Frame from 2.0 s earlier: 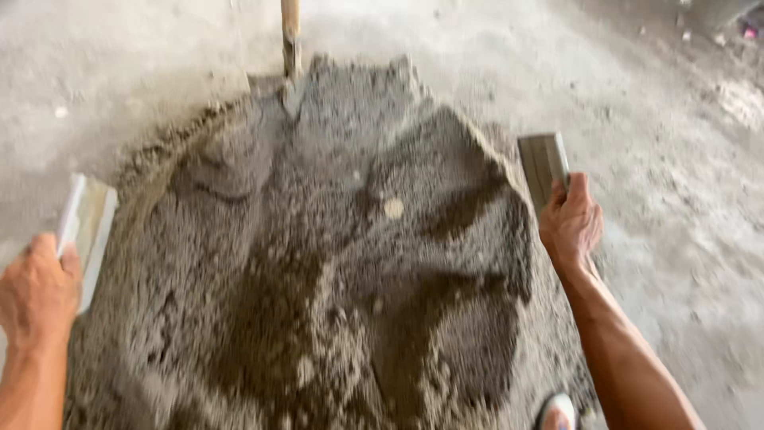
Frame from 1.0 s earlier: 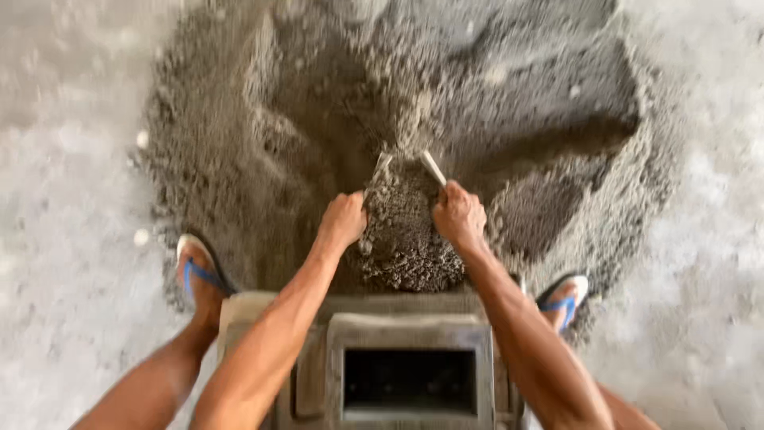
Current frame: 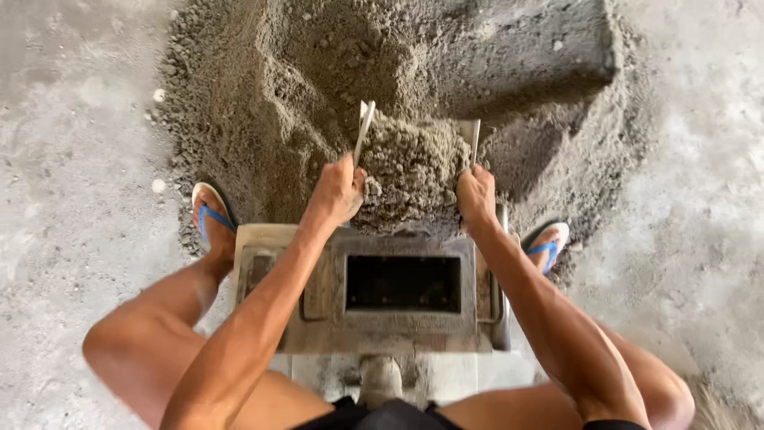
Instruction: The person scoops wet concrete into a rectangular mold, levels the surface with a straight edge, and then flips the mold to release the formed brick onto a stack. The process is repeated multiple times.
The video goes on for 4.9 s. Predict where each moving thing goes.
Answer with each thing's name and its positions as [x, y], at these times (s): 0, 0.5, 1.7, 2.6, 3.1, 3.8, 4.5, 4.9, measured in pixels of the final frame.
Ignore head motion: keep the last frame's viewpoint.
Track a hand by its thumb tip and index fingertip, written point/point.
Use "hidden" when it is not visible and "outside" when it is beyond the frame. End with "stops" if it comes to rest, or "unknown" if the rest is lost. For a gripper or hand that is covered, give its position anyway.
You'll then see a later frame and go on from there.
light metal scraper plate: [363, 141] [377, 193] [366, 144] [354, 246] [409, 251] [359, 237] [409, 277] [286, 291]
gray metal scraper plate: [468, 149] [481, 193] [421, 202] [444, 245] [423, 381] [408, 280] [403, 315] [522, 328]
left hand: [359, 177]/[361, 176] [362, 237]/[357, 216] [357, 168]/[353, 156] [357, 302]/[345, 277] [378, 268]/[395, 253] [350, 290]/[343, 266] [382, 296]/[411, 282] [282, 320]/[276, 291]
right hand: [471, 179]/[459, 184] [487, 232]/[479, 226] [437, 207]/[435, 202] [469, 285]/[454, 259] [462, 355]/[437, 350] [451, 291]/[426, 278] [448, 325]/[430, 322] [525, 340]/[531, 360]

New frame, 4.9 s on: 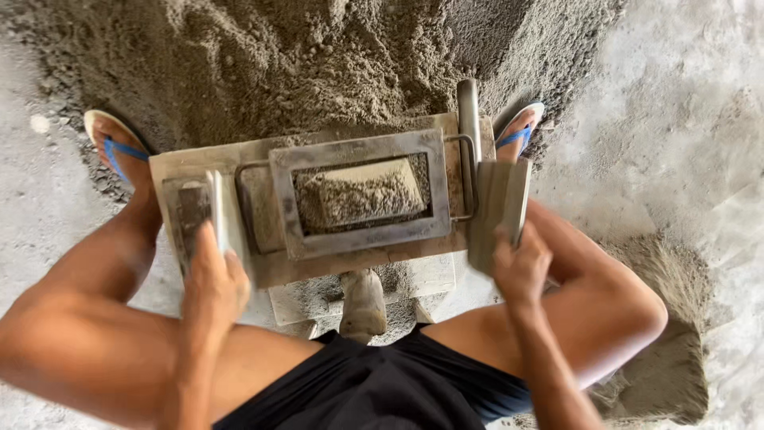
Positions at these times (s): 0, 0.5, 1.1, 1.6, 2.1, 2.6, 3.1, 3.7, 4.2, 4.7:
light metal scraper plate: [223, 221] [297, 12] [317, 40] stops
gray metal scraper plate: [499, 215] outside [407, 27] stops
steel pipe: [472, 149] [472, 149] [472, 149] [472, 149] [472, 149] [472, 149] [472, 149] [528, 139] [461, 257] [424, 266]
light wooden press block with handle: hidden [210, 342] [210, 342] [210, 342] [206, 338] outside [363, 185] [381, 181] [368, 189] [359, 182]
left hand: [226, 255]/[211, 223] [294, 40]/[282, 12] [238, 182]/[256, 193] [34, 275]/[5, 245] [232, 324]/[203, 325] outside [419, 218]/[394, 168] [433, 205]/[413, 166] [352, 230]/[330, 146] [334, 231]/[318, 153]
right hand: [502, 227]/[510, 245] [420, 25]/[428, 21] [469, 166]/[464, 166] [352, 139]/[345, 137] [139, 378]/[142, 364] [228, 202]/[219, 184] [462, 144]/[476, 147] [513, 128]/[510, 136] [436, 226]/[436, 243] [398, 212]/[395, 232]

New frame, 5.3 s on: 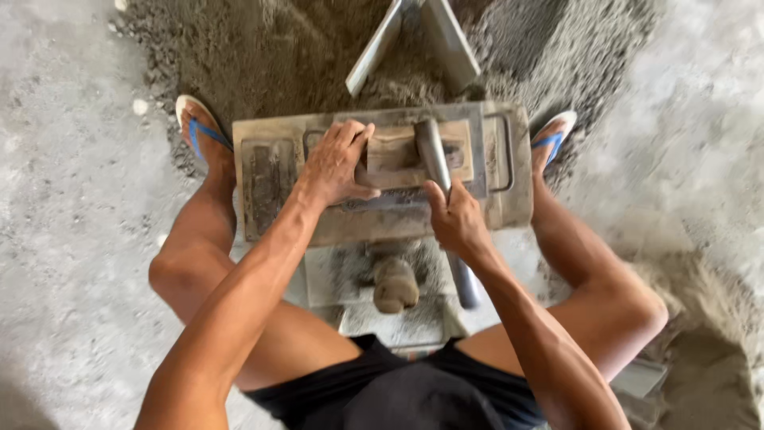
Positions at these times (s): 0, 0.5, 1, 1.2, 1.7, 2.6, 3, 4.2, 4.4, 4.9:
steel pipe: [448, 213] [447, 201] [443, 208] [451, 185] [442, 211] [428, 212] [515, 187] [493, 174] stops
light wooden press block with handle: [408, 155] [409, 143] [408, 151] [406, 158] [406, 158] [398, 161] [404, 159] [350, 101] [365, 111] [235, 255]
left hand: [376, 199]/[373, 132] [377, 196]/[374, 128] [375, 203]/[371, 134] [376, 202]/[372, 134] [375, 200]/[369, 135] [379, 195]/[373, 128] [442, 183]/[436, 141] [363, 104]/[363, 83] [390, 121]/[381, 85] [357, 74]/[350, 46]
right hand: [432, 183]/[438, 205] [438, 173]/[430, 196] [431, 173]/[427, 204] [443, 171]/[438, 190] [433, 172]/[427, 197] [427, 178]/[421, 200] [506, 154]/[510, 180] [352, 129]/[369, 93] [392, 143]/[399, 102] [467, 163]/[484, 141]

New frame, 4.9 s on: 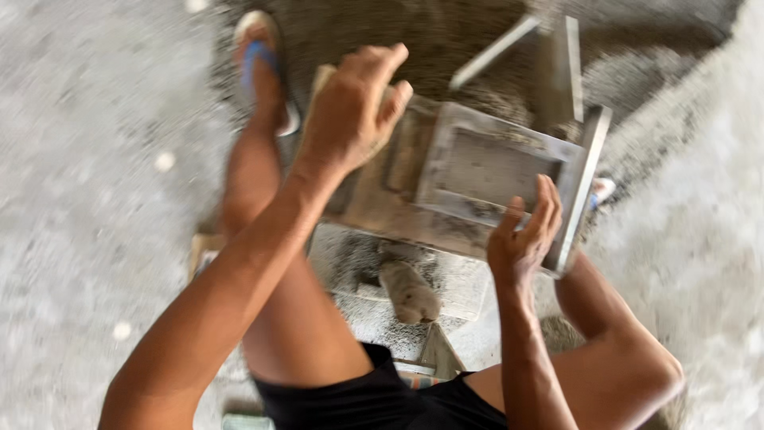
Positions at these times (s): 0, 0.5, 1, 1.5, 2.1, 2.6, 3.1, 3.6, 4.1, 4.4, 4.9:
wide flat metal scraper: outside outside outside outside outside outside [552, 412] outside outside [521, 233] [597, 171]
left hand: [410, 93]/[406, 62] [437, 227]/[437, 182] [712, 273]/[716, 229] outside outside outside outside outside [683, 236]/[675, 202] [412, 175]/[410, 143] [332, 170]/[338, 135]
right hand: [518, 205]/[538, 182] [441, 190]/[445, 148] [724, 370]/[724, 371] outside outside [564, 419]/[553, 419] [531, 403]/[520, 402] outside [688, 334]/[712, 335] [497, 253]/[510, 249] [575, 183]/[604, 170]

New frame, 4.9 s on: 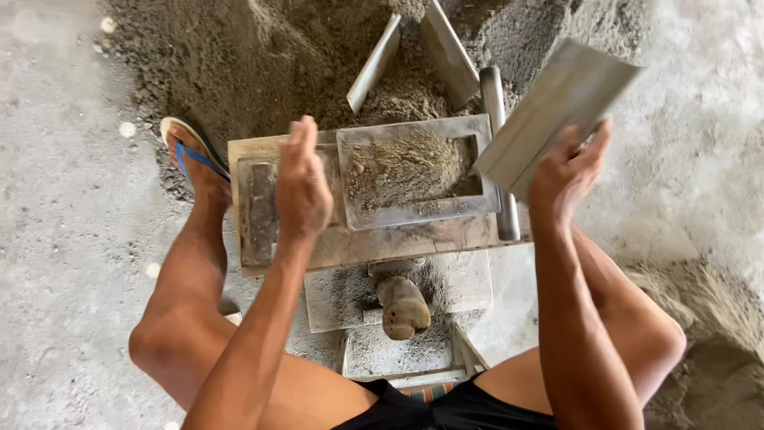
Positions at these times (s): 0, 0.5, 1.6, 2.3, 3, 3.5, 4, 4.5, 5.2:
wide flat metal scraper: [556, 119] [466, 169] [495, 111] [416, 175] [504, 130] [437, 165] [532, 137] [480, 154] [672, 423]
left hand: [317, 162]/[318, 129] [384, 164]/[378, 134] [378, 163]/[374, 131] [348, 177]/[347, 141] [377, 172]/[374, 138] [323, 186]/[321, 143] [374, 175]/[370, 142] [375, 175]/[372, 142] outside
right hand: [542, 139]/[566, 122] [461, 181]/[499, 140] [490, 142]/[501, 132] [411, 192]/[440, 165] [499, 158]/[516, 141] [430, 186]/[455, 180] [515, 152]/[542, 145] [481, 169]/[504, 166] outside

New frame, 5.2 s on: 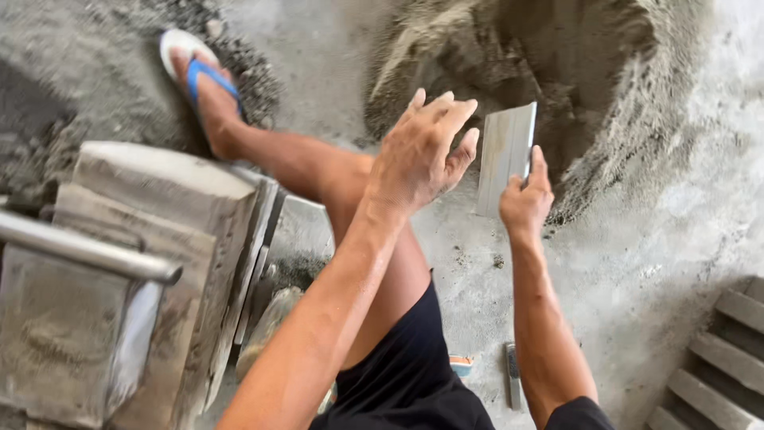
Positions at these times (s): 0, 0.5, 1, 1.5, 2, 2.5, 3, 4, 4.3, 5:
steel pipe: [84, 247] [84, 247] [84, 247] [84, 247] [84, 247] [65, 253] [107, 294] [10, 429] [52, 404] [79, 382]
dark press plate with handle: outside outside outside outside [24, 366] [39, 357] [35, 363] [56, 372] [28, 371] [47, 368]
wide flat metal scraper: [506, 159] [476, 171] hidden hidden hidden hidden hidden hidden hidden hidden
left hand: [475, 137]/[473, 108] [369, 127]/[371, 128] outside outside [49, 361]/[20, 353] [68, 347]/[36, 340] [65, 343]/[18, 328] [101, 391]/outside [90, 395]/[2, 386] [93, 396]/[6, 386]
right hand: [521, 175]/[539, 148] [469, 109]/[482, 105] [71, 390]/[46, 386] [56, 310]/[47, 285] [103, 246]/[136, 234] [81, 260]/[108, 240] [55, 293]/[87, 259] outside outside/[38, 407] [5, 413]/[73, 390]

